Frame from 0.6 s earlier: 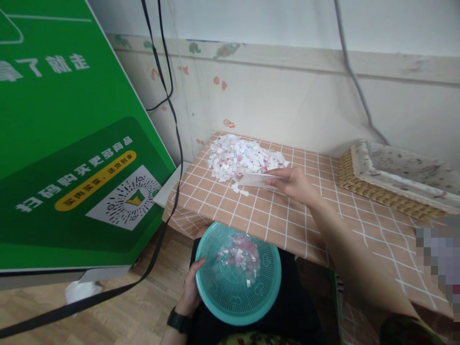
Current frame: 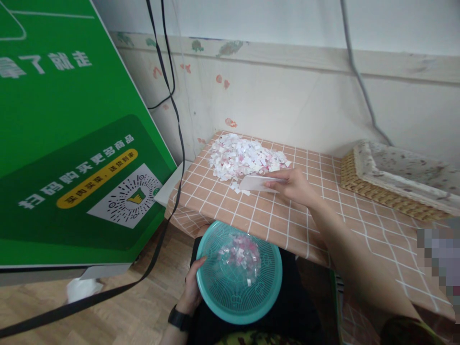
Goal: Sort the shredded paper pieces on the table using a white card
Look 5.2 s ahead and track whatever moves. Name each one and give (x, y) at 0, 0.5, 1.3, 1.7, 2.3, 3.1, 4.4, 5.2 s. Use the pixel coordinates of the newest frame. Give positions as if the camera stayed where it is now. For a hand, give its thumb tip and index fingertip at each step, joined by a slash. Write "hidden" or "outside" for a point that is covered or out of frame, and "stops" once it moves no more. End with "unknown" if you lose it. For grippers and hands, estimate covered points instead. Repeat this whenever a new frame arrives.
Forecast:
white card: (257, 183) (255, 182) (252, 185) (250, 187) (247, 181) (241, 181) (250, 195) (251, 179)
right hand: (268, 183)/(261, 178) (265, 182)/(258, 178) (262, 185)/(254, 182) (261, 188)/(253, 184) (257, 184)/(248, 180) (253, 183)/(244, 179) (260, 198)/(250, 194) (260, 187)/(255, 180)

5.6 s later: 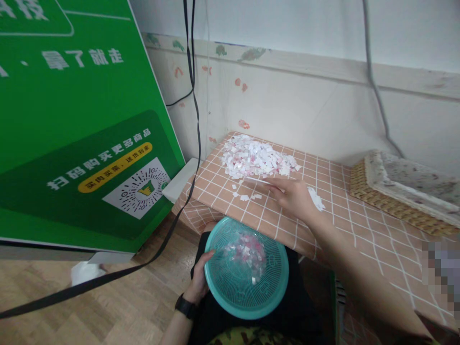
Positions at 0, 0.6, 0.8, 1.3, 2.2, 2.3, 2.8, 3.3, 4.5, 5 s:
white card: (260, 181) (259, 197) (255, 192) (255, 197) (283, 201) (282, 200) (239, 207) (317, 197) (244, 185) (260, 191)
right hand: (270, 187)/(262, 180) (273, 198)/(260, 195) (270, 197)/(257, 191) (268, 205)/(256, 198) (290, 223)/(281, 205) (289, 223)/(281, 204) (242, 228)/(235, 212) (323, 203)/(319, 192) (254, 188)/(246, 186) (266, 185)/(264, 188)

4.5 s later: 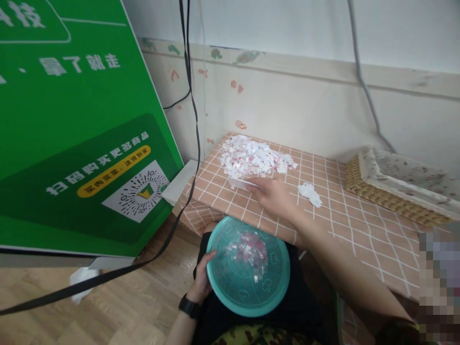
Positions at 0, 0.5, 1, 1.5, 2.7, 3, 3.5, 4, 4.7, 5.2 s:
white card: (243, 184) (259, 189) (256, 193) (250, 189) (245, 188) (241, 190) (236, 199) (236, 196) (237, 197) (235, 194)
right hand: (252, 186)/(245, 185) (264, 182)/(262, 186) (260, 186)/(261, 183) (254, 183)/(253, 180) (249, 181)/(248, 178) (246, 185)/(241, 182) (249, 215)/(239, 203) (249, 211)/(239, 201) (248, 212)/(238, 202) (249, 207)/(236, 198)

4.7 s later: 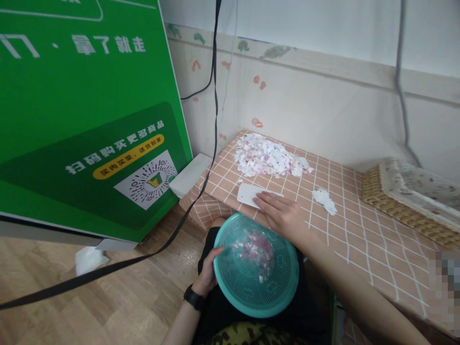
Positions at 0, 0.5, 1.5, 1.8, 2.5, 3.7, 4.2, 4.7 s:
white card: (253, 196) (252, 192) (252, 171) (254, 167) (252, 170) (262, 181) (247, 189) (257, 188)
right hand: (263, 212)/(254, 200) (265, 207)/(253, 196) (259, 168)/(254, 166) (259, 159)/(259, 162) (256, 164)/(252, 163) (257, 171)/(258, 169) (235, 172)/(238, 165) (243, 167)/(243, 167)

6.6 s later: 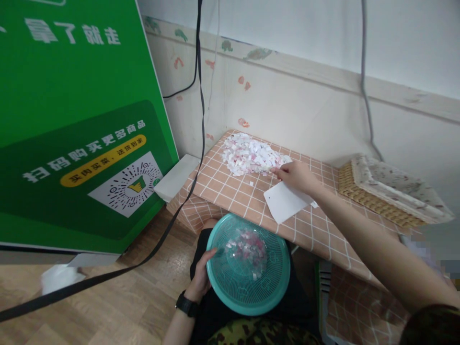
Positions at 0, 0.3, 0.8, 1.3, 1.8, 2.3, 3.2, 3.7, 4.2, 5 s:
white card: (286, 200) (291, 213) (281, 193) (267, 188) (259, 196) (240, 199) (321, 204) (290, 180) (283, 178) (280, 176)
right hand: (274, 170)/(281, 180) (293, 189)/(294, 192) (295, 182)/(294, 187) (276, 184)/(273, 181) (272, 215)/(261, 199) (239, 218)/(232, 202) (331, 202)/(325, 199) (298, 177)/(293, 168) (290, 172)/(285, 173) (286, 171)/(280, 173)

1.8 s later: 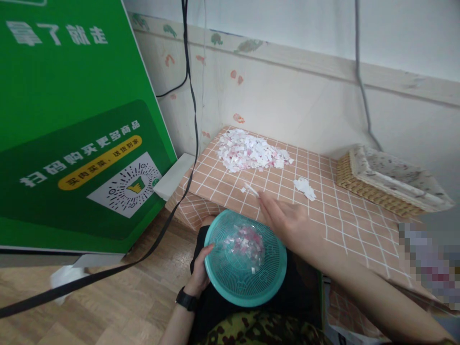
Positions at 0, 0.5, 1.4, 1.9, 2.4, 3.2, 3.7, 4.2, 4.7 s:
white card: (252, 191) (234, 195) (316, 196) (284, 174) (277, 172) (275, 170) (277, 169) (276, 173) (284, 181)
right hand: (265, 209)/(255, 194) (233, 214)/(226, 198) (325, 194)/(320, 192) (292, 170)/(288, 162) (284, 166)/(280, 167) (280, 164)/(275, 167) (282, 163)/(279, 165) (283, 170)/(280, 172) (290, 182)/(285, 182)

